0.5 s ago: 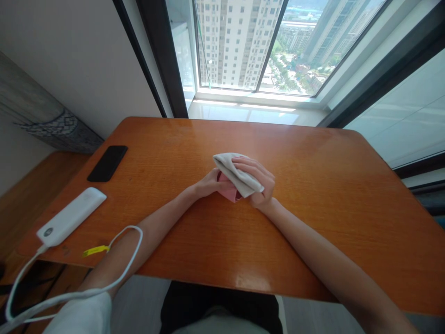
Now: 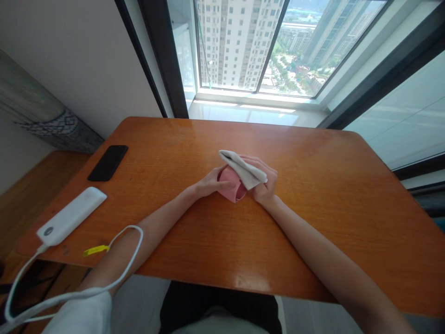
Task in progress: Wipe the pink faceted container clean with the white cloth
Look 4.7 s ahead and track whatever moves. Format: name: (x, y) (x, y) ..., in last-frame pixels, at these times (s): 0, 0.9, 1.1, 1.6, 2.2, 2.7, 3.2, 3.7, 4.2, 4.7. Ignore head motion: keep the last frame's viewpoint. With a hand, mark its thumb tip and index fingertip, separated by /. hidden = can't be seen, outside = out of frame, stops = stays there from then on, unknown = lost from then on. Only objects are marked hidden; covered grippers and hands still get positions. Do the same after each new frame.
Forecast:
pink faceted container: (232, 184) (232, 183) (226, 190) (226, 189) (232, 183) (231, 184) (231, 185) (224, 191) (226, 190) (228, 189)
white cloth: (243, 169) (243, 167) (234, 176) (234, 176) (244, 169) (242, 167) (238, 170) (233, 176) (231, 176) (234, 173)
right hand: (251, 174)/(237, 163) (246, 172)/(236, 162) (238, 186)/(228, 171) (241, 188)/(229, 173) (250, 171)/(238, 162) (251, 173)/(238, 159) (247, 177)/(233, 163) (242, 189)/(226, 175) (238, 189)/(223, 178) (244, 179)/(229, 169)

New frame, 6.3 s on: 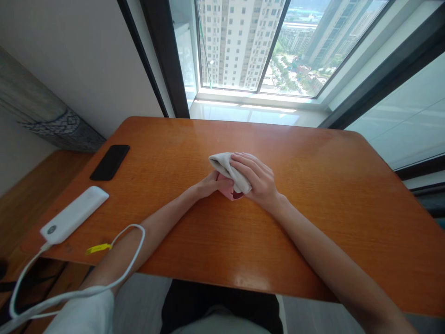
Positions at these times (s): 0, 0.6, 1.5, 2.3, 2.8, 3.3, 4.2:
pink faceted container: (229, 186) (231, 180) (234, 177) (230, 182) (232, 180) stops
white cloth: (231, 171) (242, 163) (248, 161) (238, 168) (242, 166) (245, 163) (244, 163)
right hand: (232, 183)/(229, 164) (240, 171)/(236, 152) (254, 172)/(239, 153) (247, 184)/(231, 163) (248, 181)/(234, 160) (250, 172)/(240, 153) (248, 171)/(238, 153)

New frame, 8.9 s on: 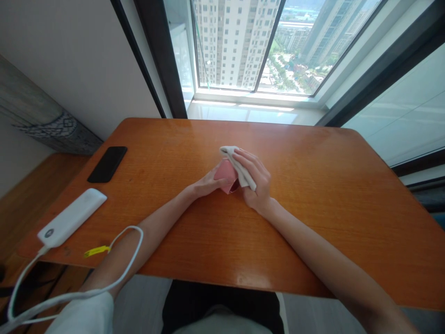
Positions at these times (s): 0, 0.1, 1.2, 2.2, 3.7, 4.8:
right hand: (241, 177)/(231, 157) (235, 187)/(222, 169) (244, 171)/(236, 150) (245, 164)/(237, 151) (242, 182)/(228, 163) (245, 169)/(236, 152)

